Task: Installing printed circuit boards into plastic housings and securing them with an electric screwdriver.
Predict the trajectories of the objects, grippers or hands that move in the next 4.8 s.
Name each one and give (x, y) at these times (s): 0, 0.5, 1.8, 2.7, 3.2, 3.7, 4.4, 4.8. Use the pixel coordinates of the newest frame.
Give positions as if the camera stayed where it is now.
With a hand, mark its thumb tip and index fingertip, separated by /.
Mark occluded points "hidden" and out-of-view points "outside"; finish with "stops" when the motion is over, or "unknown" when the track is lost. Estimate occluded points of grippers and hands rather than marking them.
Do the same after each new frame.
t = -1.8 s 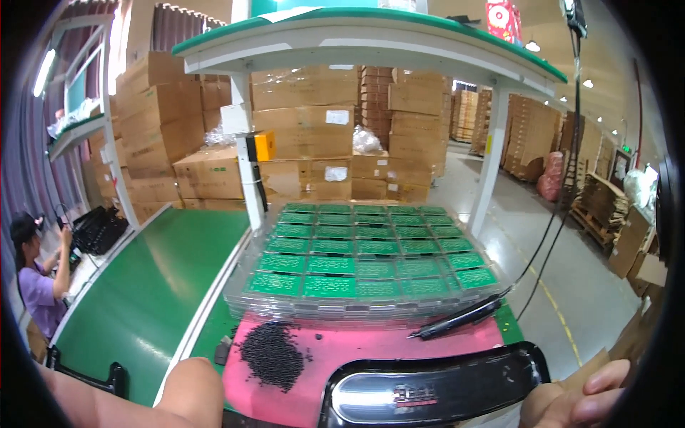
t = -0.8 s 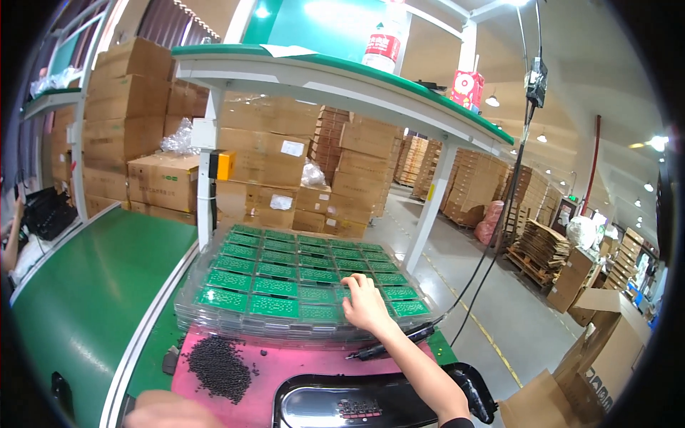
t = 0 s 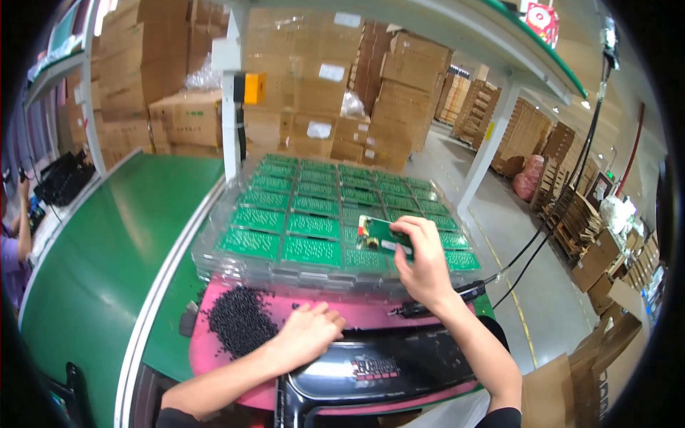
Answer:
green circuit board: (385, 236) (375, 352) (371, 367) stops
black electric screwdriver: (441, 301) (441, 301) (441, 301) (441, 301) (448, 294) (439, 285) (460, 327) (442, 327)
left hand: (338, 338)/(332, 329) (349, 363)/(364, 323) (350, 383)/(353, 346) (347, 370)/(349, 342) (273, 319)/(271, 321) (331, 322)/(328, 318) (361, 359)/(359, 351) (351, 365)/(351, 346)
right hand: (401, 248)/(397, 225) (411, 342)/(408, 326) (397, 381)/(404, 350) (411, 378)/(420, 340) (478, 280)/(500, 269) (439, 279)/(449, 263) (493, 319)/(495, 272) (471, 312)/(473, 284)

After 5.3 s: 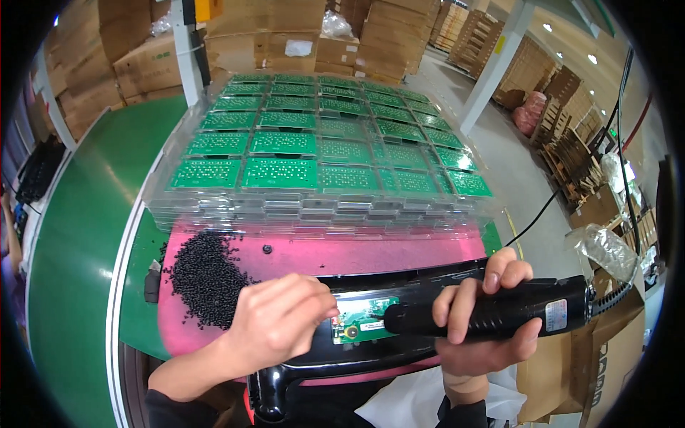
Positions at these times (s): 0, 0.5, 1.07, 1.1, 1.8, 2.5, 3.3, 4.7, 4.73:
black electric screwdriver: (487, 310) (488, 282) (484, 279) (483, 279) (475, 282) (476, 331) (484, 287) (467, 314) (462, 308)
left hand: (329, 310)/(328, 306) (346, 341)/(346, 330) (340, 338)/(346, 328) (340, 338)/(346, 328) (338, 339)/(340, 330) (351, 342)/(351, 332) (349, 343)/(344, 332) (347, 322)/(343, 314) (345, 318)/(341, 310)
right hand: (544, 325)/(503, 273) (511, 282)/(478, 264) (499, 284)/(466, 261) (497, 285)/(464, 261) (496, 288)/(464, 264) (550, 347)/(518, 317) (497, 293)/(470, 268) (533, 338)/(483, 294) (522, 335)/(471, 290)

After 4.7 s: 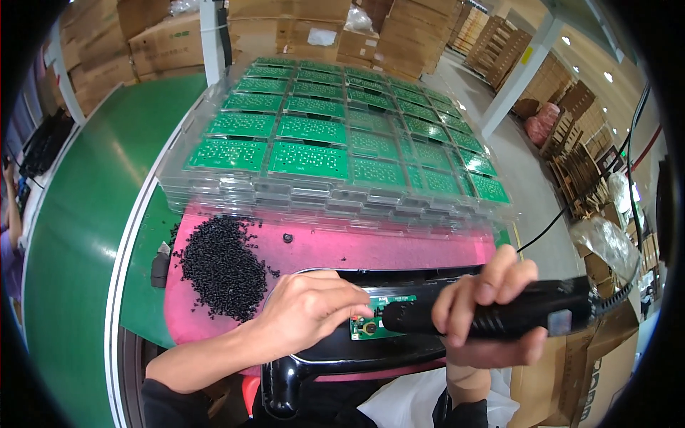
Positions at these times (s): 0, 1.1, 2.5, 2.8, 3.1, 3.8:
black electric screwdriver: (490, 310) (478, 301) (456, 335) (453, 335) (456, 342) (524, 337)
left hand: (368, 315)/(364, 306) (357, 316)/(350, 307) (364, 308)/(356, 301) (365, 319)/(355, 311) (359, 335)/(357, 322) (367, 327)/(380, 303)
right hand: (548, 338)/(503, 294) (525, 314)/(481, 284) (422, 380)/(408, 325) (421, 395)/(402, 339) (458, 385)/(438, 335) (541, 356)/(513, 317)

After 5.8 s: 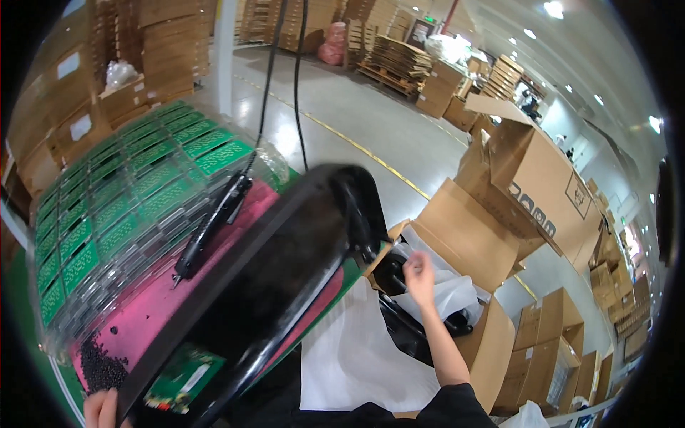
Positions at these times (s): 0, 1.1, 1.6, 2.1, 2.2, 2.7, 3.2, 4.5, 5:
glossy black plastic housing: hidden hidden (468, 242) (333, 267) (296, 288) (255, 319) (225, 328) stops
green circuit board: (223, 156) (223, 156) (223, 156) (223, 156) (223, 156) (228, 156) (197, 161) (218, 354) (206, 340)
right hand: (404, 266)/(411, 255) (401, 318)/(410, 315) (466, 235)/(476, 233) (347, 310)/(344, 308) (304, 338)/(304, 335) (227, 148)/(225, 142) (224, 161)/(200, 152) (253, 339)/(235, 316) (244, 345)/(216, 305)

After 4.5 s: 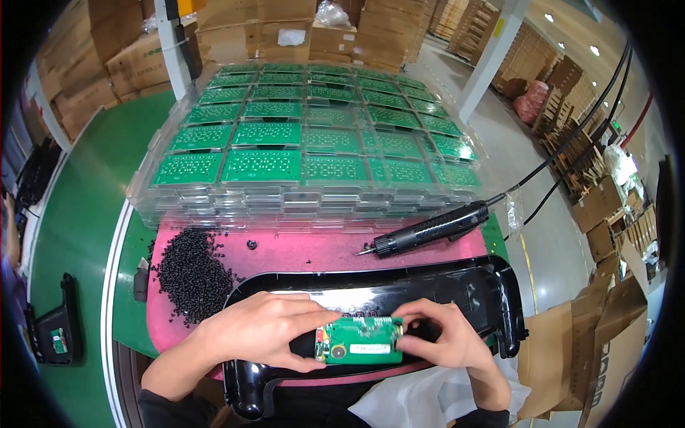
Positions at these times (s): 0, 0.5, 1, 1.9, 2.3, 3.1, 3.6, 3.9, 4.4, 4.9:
black electric screwdriver: (430, 229) (430, 229) (430, 229) (435, 226) (434, 213) (452, 376) (474, 305) (467, 293) (459, 280) (448, 351)
green circuit board: (360, 340) (352, 318) stops
left hand: (321, 361)/(340, 312) (318, 343)/(324, 299) (319, 344)/(327, 299) (243, 252)/(238, 234) (228, 257)/(223, 251) (331, 335)/(339, 320) (322, 320)/(318, 313) (331, 341)/(327, 328) (327, 334)/(324, 325) (338, 341)/(328, 327)
right hand: (401, 347)/(399, 317) (381, 343)/(385, 295) (381, 343)/(386, 295) (473, 219)/(494, 192) (459, 203)/(444, 173) (549, 398)/(517, 348) (495, 327)/(458, 279) (476, 308)/(446, 270) (438, 309)/(422, 260) (549, 370)/(495, 324)

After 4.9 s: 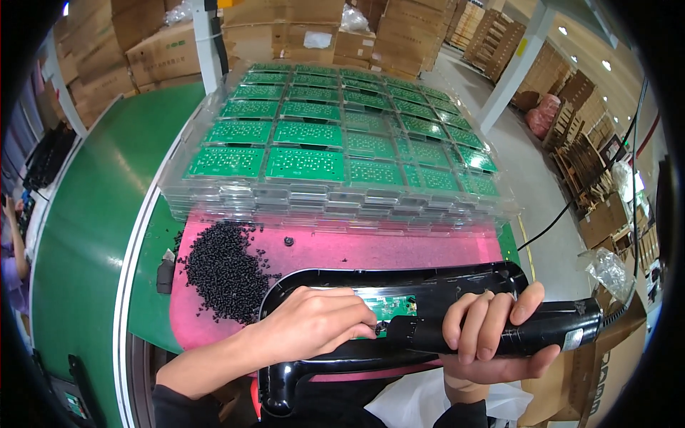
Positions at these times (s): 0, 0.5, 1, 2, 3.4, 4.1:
black electric screwdriver: (492, 330) (475, 305) (440, 292) (476, 332) (446, 352) (516, 328)
left hand: (373, 336)/(363, 323) (352, 305)/(352, 295) (346, 296)/(343, 286) (363, 324)/(361, 312) (356, 328)/(349, 314) (368, 349)/(379, 272)
right hand: (565, 349)/(521, 312) (512, 328)/(461, 280) (430, 312)/(412, 270) (537, 357)/(481, 303) (430, 395)/(409, 336) (528, 357)/(494, 304)

